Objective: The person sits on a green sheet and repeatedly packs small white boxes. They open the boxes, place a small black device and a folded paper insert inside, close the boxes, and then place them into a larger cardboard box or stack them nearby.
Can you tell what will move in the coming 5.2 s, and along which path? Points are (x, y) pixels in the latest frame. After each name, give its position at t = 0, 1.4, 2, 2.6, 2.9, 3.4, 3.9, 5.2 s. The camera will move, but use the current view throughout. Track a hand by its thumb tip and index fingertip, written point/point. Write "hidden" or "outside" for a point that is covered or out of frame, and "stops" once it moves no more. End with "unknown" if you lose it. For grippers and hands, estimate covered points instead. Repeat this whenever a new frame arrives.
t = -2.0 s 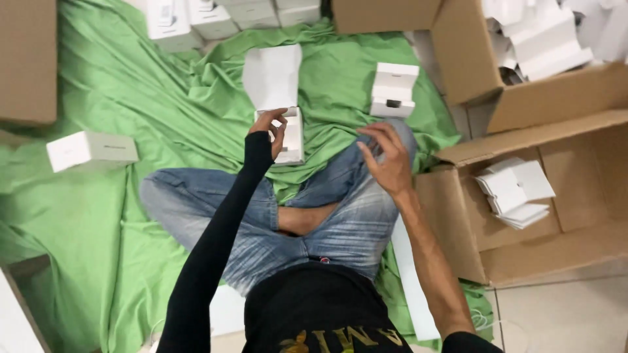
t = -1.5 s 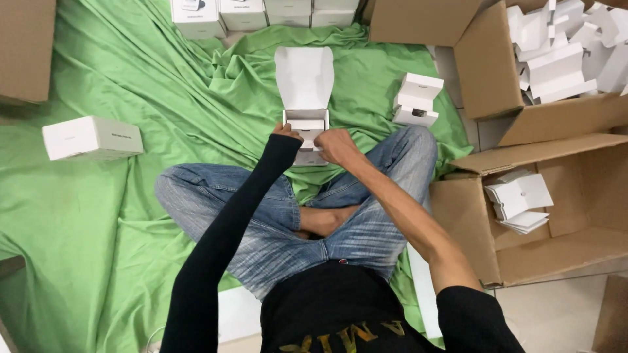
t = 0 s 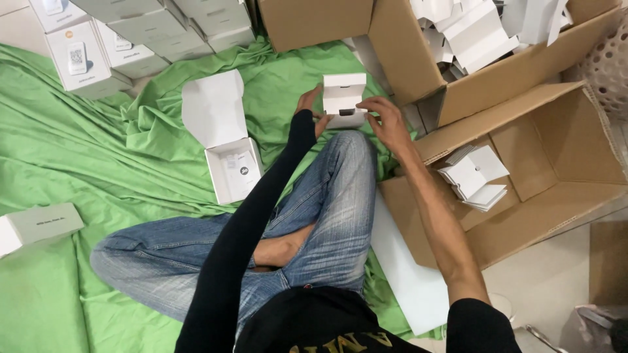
white product box with QR picture: (233, 167) (233, 167) (233, 167) (233, 167) (233, 167) (233, 167) (233, 167) (233, 152)
white printed paper leaflets: (238, 171) hidden hidden hidden hidden (223, 165) (224, 152) hidden
left hand: (330, 116)/(319, 84) (263, 177)/(245, 143) (260, 178)/(241, 148) (258, 179)/(240, 139) (257, 180)/(246, 149) (225, 172)/(217, 151) (230, 163)/(204, 128) (174, 102)/(185, 106)
right hand: (366, 116)/(356, 105) (248, 161)/(249, 159) (245, 175)/(240, 168) (248, 177)/(241, 171) (249, 174)/(242, 170) (231, 176)/(225, 144) (245, 136)/(234, 138) (240, 90)/(241, 87)

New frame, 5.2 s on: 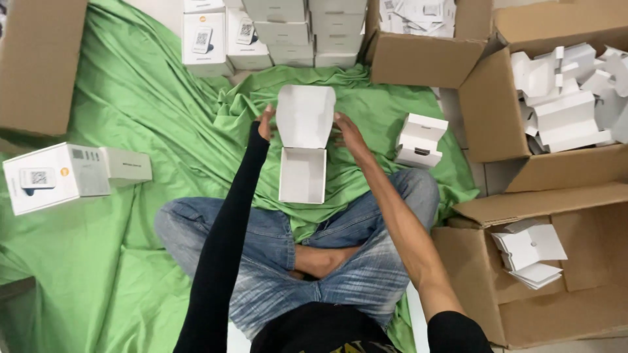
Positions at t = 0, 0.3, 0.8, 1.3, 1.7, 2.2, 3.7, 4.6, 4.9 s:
white product box with QR picture: (303, 167) (294, 185) (288, 203) (284, 197) (283, 198) (273, 191) hidden hidden hidden
white product box with QR picture: (55, 177) (55, 177) (55, 177) (55, 177) (55, 177) (55, 177) (55, 177) (37, 201) (123, 187)
left hand: (270, 109)/(274, 114) (253, 137)/(273, 148) (288, 180)/(282, 160) (288, 206)/(280, 191) (288, 203)/(280, 189) (281, 165)/(272, 158) outside (25, 235)/(34, 225) (98, 217)/(84, 196)
right hand: (338, 116)/(334, 113) (324, 134)/(321, 141) (316, 173)/(317, 151) (319, 201)/(326, 183) (318, 201)/(323, 182) (315, 161)/(322, 145) outside (48, 200)/(54, 170) (147, 191)/(153, 169)

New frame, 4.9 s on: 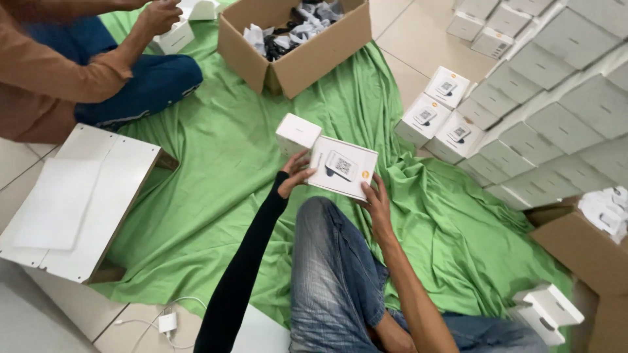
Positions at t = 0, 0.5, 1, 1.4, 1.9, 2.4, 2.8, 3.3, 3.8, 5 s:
white product box with QR picture: (341, 168) (445, 253) (443, 267) (442, 272) (469, 258) (454, 253) stops
white cardboard insert with round hole: hidden hidden hidden hidden (468, 260) (459, 262) (451, 262) (476, 269) outside outside
left hand: (311, 172)/(308, 152) (421, 257)/(412, 248) (428, 283)/(419, 281) (427, 297)/(430, 295) (491, 248)/(492, 215) (437, 266)/(454, 239) (436, 265)/(462, 243) (470, 277)/(501, 246) outside outside
right hand: (366, 186)/(370, 173) (476, 280)/(477, 267) (472, 291)/(475, 276) (475, 290)/(476, 276) (474, 291)/(487, 277) (480, 282)/(498, 260) (470, 287)/(476, 255) (503, 310)/(531, 278) outside outside

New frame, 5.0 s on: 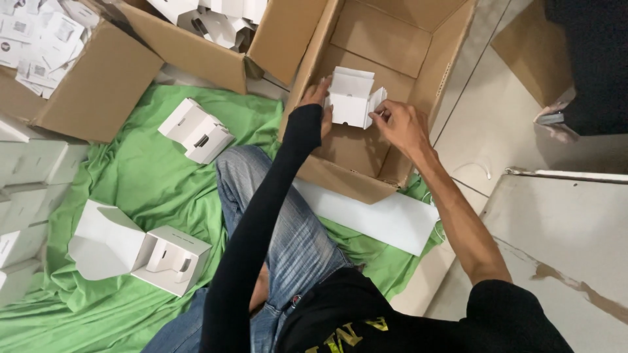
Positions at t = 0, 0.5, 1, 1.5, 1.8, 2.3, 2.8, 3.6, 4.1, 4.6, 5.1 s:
white cardboard insert with round hole: (352, 98) (331, 97) stops
white cardboard insert with slot: (172, 259) (172, 259) (176, 258) (139, 271) (176, 226) (184, 129) (192, 120) stops
left hand: (329, 106)/(326, 77) (144, 258)/(132, 245) (185, 263)/(155, 247) (131, 285)/(108, 288) (147, 250)/(131, 249) (157, 131)/(146, 103) (174, 121)/(141, 99) (163, 254)/(145, 248) (214, 239)/(179, 226) (213, 239)/(174, 229) (198, 249)/(169, 240)
right hand: (370, 115)/(376, 112) (214, 216)/(214, 209) (187, 263)/(171, 258) (148, 284)/(125, 264) (179, 228)/(172, 210) (200, 145)/(200, 138) (206, 116)/(205, 91) (146, 248)/(137, 245) (158, 255)/(151, 257) (168, 248)/(161, 251) (167, 253)/(157, 248)

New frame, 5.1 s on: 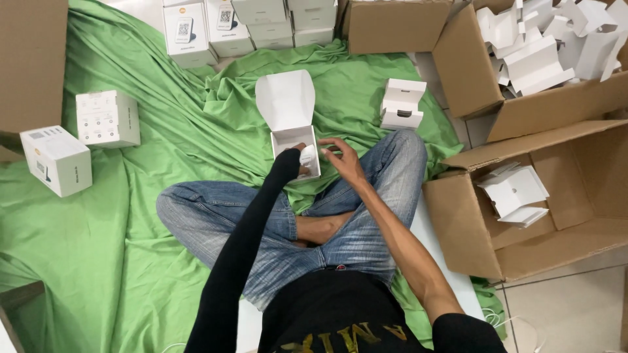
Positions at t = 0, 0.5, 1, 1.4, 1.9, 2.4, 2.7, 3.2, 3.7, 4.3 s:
white product box with QR picture: (293, 144) (293, 144) (293, 144) (305, 144) (306, 156) (296, 137) (299, 144) (295, 134) (300, 131) (224, 60)
white printed paper leaflets: (307, 159) (358, 98) hidden hidden hidden hidden hidden hidden hidden hidden
left hand: (311, 173)/(303, 145) (338, 102)/(323, 76) (337, 60)/(318, 28) (262, 105)/(276, 113) (262, 134)/(271, 135) (283, 156)/(273, 145) (290, 173)/(281, 157) (284, 158)/(274, 147) (285, 148)/(269, 127) (205, 82)/(204, 78)
right hand: (322, 153)/(319, 143) (369, 100)/(370, 96) (393, 45)/(410, 24) (322, 99)/(317, 97) (323, 130)/(319, 117) (317, 149)/(321, 135) (320, 160)/(323, 147) (318, 150)/(321, 133) (317, 135)/(318, 121) (250, 84)/(249, 66)

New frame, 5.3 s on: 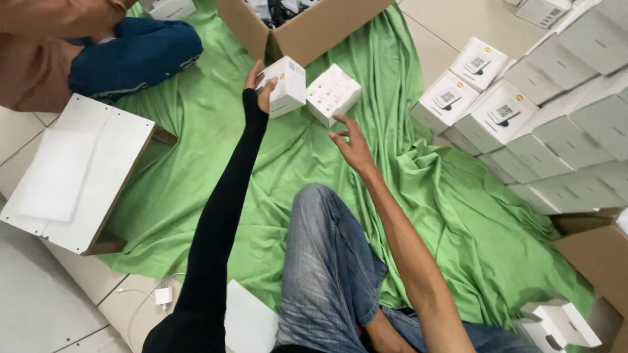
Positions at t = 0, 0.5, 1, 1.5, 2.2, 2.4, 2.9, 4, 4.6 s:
white product box with QR picture: (282, 86) (298, 107) (438, 240) (437, 259) (454, 249) stops
white cardboard insert with round hole: hidden hidden hidden hidden hidden hidden (469, 266) outside outside
left hand: (278, 82)/(264, 63) (272, 117)/(276, 115) (422, 260)/(415, 250) (428, 288)/(425, 282) (449, 274)/(444, 279) (455, 266)/(460, 265) (451, 270)/(475, 247) outside outside
right hand: (333, 135)/(338, 115) (315, 129)/(326, 110) (465, 274)/(486, 261) (475, 282)/(477, 269) (481, 282)/(481, 267) (472, 281)/(482, 269) (478, 283)/(503, 265) outside outside

